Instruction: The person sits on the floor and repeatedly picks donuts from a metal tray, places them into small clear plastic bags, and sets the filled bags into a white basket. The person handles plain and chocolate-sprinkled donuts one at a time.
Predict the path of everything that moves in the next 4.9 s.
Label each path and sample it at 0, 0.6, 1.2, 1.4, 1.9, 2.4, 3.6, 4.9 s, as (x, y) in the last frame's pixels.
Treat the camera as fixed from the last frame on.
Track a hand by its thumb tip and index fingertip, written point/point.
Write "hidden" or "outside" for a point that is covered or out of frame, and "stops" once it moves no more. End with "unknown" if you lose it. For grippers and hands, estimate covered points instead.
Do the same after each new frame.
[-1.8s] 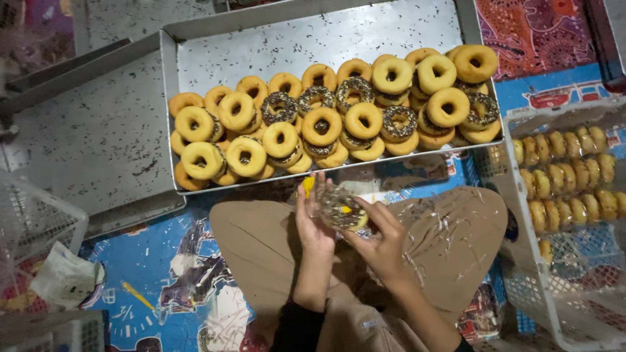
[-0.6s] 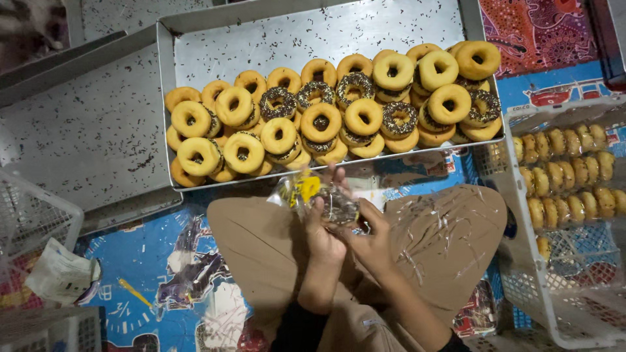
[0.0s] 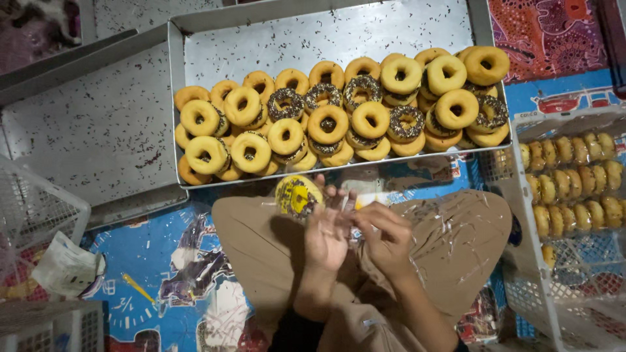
chocolate-sprinkled donut: (298, 197) (356, 239) (375, 231) (340, 239) (280, 214) hidden hidden hidden
yellow donut with sprinkled underside: (457, 110) (457, 110) (457, 110) (457, 110) (457, 110) (457, 110) (425, 158) (340, 215)
clear plastic bag with yellow logo: (308, 198) (354, 234) (372, 234) (341, 243) (282, 217) hidden hidden hidden
clear plastic bag with yellow logo: hidden hidden hidden hidden hidden hidden (317, 198) (329, 212)
left hand: (324, 213)/(328, 185) (353, 224)/(358, 216) (366, 253)/(363, 243) (337, 263)/(333, 259) (269, 220)/(263, 224) (326, 182)/(321, 174) (297, 185)/(310, 176) (319, 199)/(319, 169)
right hand: (351, 219)/(349, 214) (376, 256)/(369, 246) (371, 267)/(369, 259) (411, 199)/(413, 190) (301, 217)/(303, 226) (362, 195)/(364, 186) (410, 183)/(434, 144) (354, 232)/(359, 212)

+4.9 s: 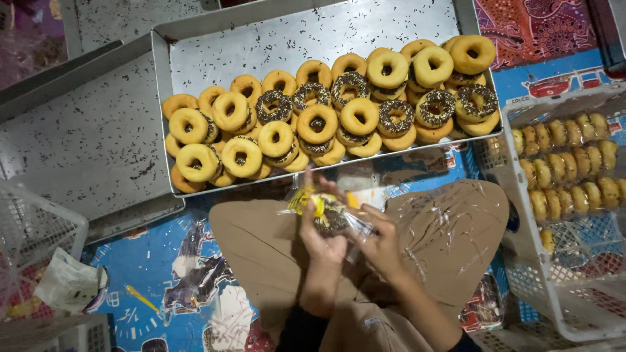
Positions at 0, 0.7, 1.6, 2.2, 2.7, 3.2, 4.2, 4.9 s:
yellow donut with sprinkled underside: (329, 215) (313, 203) (345, 218) (293, 204) (304, 193) (314, 182) stops
chocolate-sprinkled donut: (475, 103) (475, 103) (475, 103) (475, 103) (475, 103) (475, 103) (445, 157) (355, 209)
clear plastic bag with yellow logo: (321, 211) (308, 204) (345, 223) (295, 205) (305, 193) (314, 182) stops
clear plastic bag with yellow logo: hidden hidden hidden hidden hidden (363, 189) (324, 194) (343, 211)
left hand: (308, 200)/(307, 170) (303, 200)/(294, 178) (351, 261)/(354, 241) (277, 203)/(272, 204) (302, 189)/(296, 194) (368, 184)/(370, 184) (300, 188)/(314, 174) (328, 214)/(326, 198)
right hand: (346, 231)/(349, 211) (352, 227)/(345, 220) (369, 250)/(368, 238) (314, 200)/(315, 204) (355, 188)/(358, 169) (373, 209)/(364, 199) (452, 180)/(475, 158) (354, 235)/(350, 226)

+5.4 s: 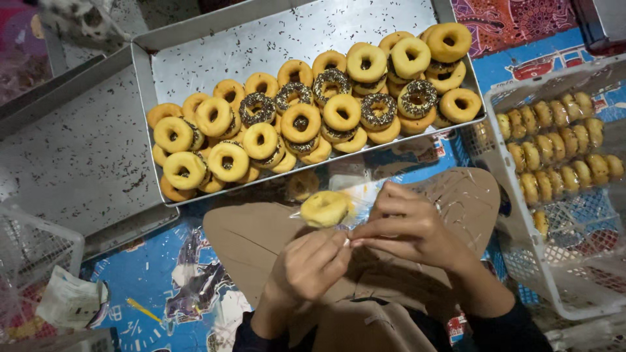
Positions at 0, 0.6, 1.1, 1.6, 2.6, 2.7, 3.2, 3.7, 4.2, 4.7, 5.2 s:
chocolate-sprinkled donut: hidden hidden hidden hidden (573, 182) (604, 197) hidden hidden hidden hidden hidden
yellow donut with sprinkled underside: (302, 185) (302, 185) (302, 185) (389, 182) (581, 174) (613, 198) hidden hidden hidden hidden hidden
chocolate-sprinkled donut: (326, 208) (287, 247) (285, 238) (376, 217) (600, 164) outside hidden hidden hidden hidden hidden
clear plastic bag with yellow logo: hidden hidden hidden hidden (573, 182) (604, 197) hidden hidden hidden hidden hidden
clear plastic bag with yellow logo: (302, 185) (302, 185) (302, 185) (389, 182) (581, 174) (613, 198) hidden hidden hidden hidden hidden
clear plastic bag with yellow logo: (331, 212) (288, 248) (286, 240) (376, 218) (596, 165) outside hidden hidden hidden hidden hidden
clear plastic bag with yellow logo: hidden hidden hidden hidden hidden hidden hidden hidden (337, 194) (351, 178) (277, 202)
left hand: (345, 256)/(343, 249) (273, 237)/(274, 235) (269, 241)/(266, 247) (309, 183)/(304, 182) (324, 240)/(324, 220) (322, 235)/(322, 218) (329, 231)/(330, 221) (339, 225)/(337, 218) (341, 206)/(325, 194) (372, 209)/(377, 191) (255, 197)/(264, 192)
right hand: (362, 245)/(358, 231) (403, 233)/(409, 221) (299, 243)/(301, 250) (309, 182)/(330, 176) (547, 191)/(609, 169) (579, 201)/outside (539, 185)/(592, 187) (552, 174)/(570, 176) (342, 190)/(343, 182) (358, 203)/(349, 184) (338, 137)/(332, 100)

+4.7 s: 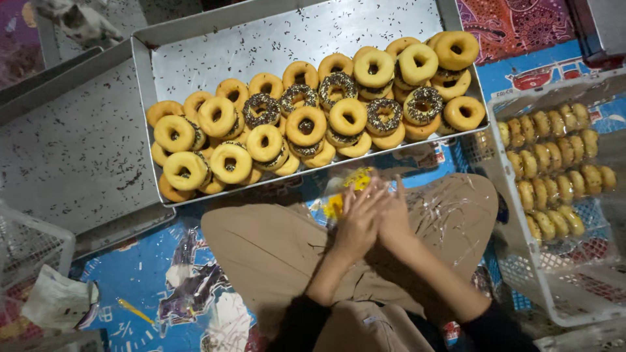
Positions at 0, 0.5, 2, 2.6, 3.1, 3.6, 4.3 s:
yellow donut with sprinkled underside: (347, 117) (344, 118) (353, 231) (340, 233) (307, 256) (281, 226) hidden
clear plastic bag with yellow logo: (360, 183) (284, 206) (351, 236) (340, 237) (307, 251) (282, 228) hidden
left hand: (382, 215)/(387, 197) (262, 200)/(271, 195) (348, 252)/(339, 250) (345, 253)/(333, 252) (286, 211)/(292, 211) (268, 224)/(264, 230) (325, 188)/(313, 185)
right hand: (366, 208)/(357, 189) (349, 142)/(344, 103) (365, 260)/(361, 252) (353, 272)/(344, 259) (375, 248)/(360, 214) (314, 222)/(318, 230) (353, 193)/(351, 188)

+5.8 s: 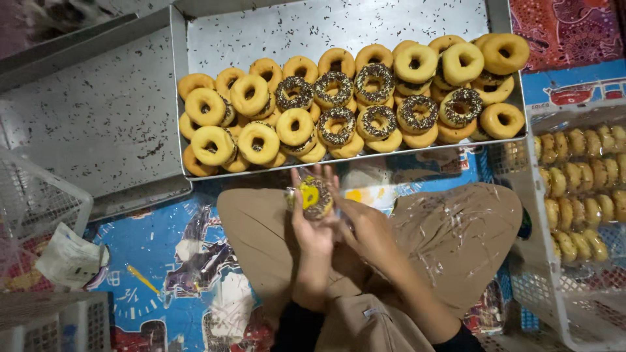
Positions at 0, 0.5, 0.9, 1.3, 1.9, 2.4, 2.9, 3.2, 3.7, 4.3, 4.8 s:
golden donut with sprinkled underside: (315, 198) (367, 261) (387, 220) (332, 256) (307, 203) (311, 193) (315, 182) (317, 176) stops
yellow donut with sprinkled underside: (294, 126) (294, 126) (294, 126) (294, 126) (294, 126) (294, 126) (294, 126) (293, 125) (297, 122) (313, 207) (298, 191)
clear plastic bag with yellow logo: (312, 198) (365, 255) (382, 224) (331, 252) (306, 207) (310, 195) (314, 183) (317, 176) stops
clear plastic bag with yellow logo: hidden hidden hidden hidden hidden (353, 191) (323, 195) (251, 209) (266, 205) (303, 202) (286, 191)
left hand: (296, 196)/(296, 172) (344, 220)/(350, 214) (369, 246)/(365, 240) (317, 213)/(320, 208) (292, 207)/(287, 210) (335, 175)/(325, 179) (293, 215)/(308, 191) (232, 206)/(238, 199) (246, 200)/(251, 191) (279, 207)/(281, 182) (294, 203)/(297, 174)
right hand: (340, 223)/(336, 191) (373, 230)/(366, 218) (374, 260)/(373, 252) (397, 216)/(392, 200) (354, 205)/(361, 194) (362, 187)/(361, 181) (328, 241)/(318, 222) (284, 146)/(293, 109) (295, 140)/(295, 109) (319, 226)/(328, 203) (315, 231)/(329, 210)

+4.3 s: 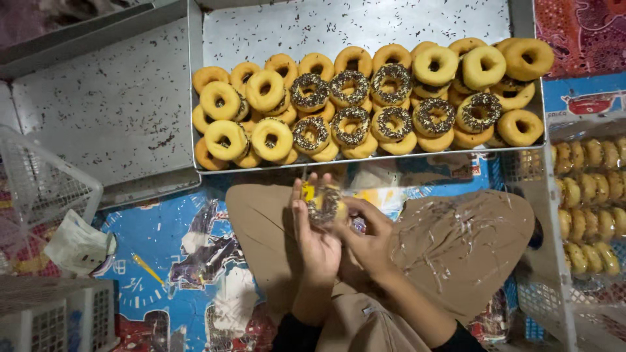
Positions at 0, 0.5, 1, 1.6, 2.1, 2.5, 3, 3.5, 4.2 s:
golden donut with sprinkled underside: (332, 174) (332, 174) (332, 174) (332, 174) hidden hidden hidden hidden (310, 231)
yellow donut with sprinkled underside: (328, 205) (314, 188) (380, 256) (359, 231) (309, 190) (302, 237) (300, 219) (301, 222) (303, 227)
clear plastic bag with yellow logo: (332, 174) (332, 174) (332, 174) (332, 174) hidden hidden hidden hidden (310, 231)
clear plastic bag with yellow logo: (319, 199) (304, 188) (380, 249) (366, 233) (312, 188) (304, 234) (301, 217) (302, 219) (305, 223)
left hand: (296, 204)/(298, 178) (311, 200)/(315, 171) (365, 240)/(362, 231) (365, 256)/(354, 249) (294, 183)/(291, 183) (294, 211)/(295, 211) (282, 216)/(281, 222) (328, 178)/(321, 174) (325, 261)/(275, 211)
right hand: (334, 225)/(345, 202) (331, 229)/(347, 209) (398, 225)/(393, 216) (399, 211)/(414, 178) (329, 187)/(330, 190) (309, 224)/(315, 213) (311, 217)/(311, 228) (344, 180)/(356, 175) (306, 258)/(307, 212)

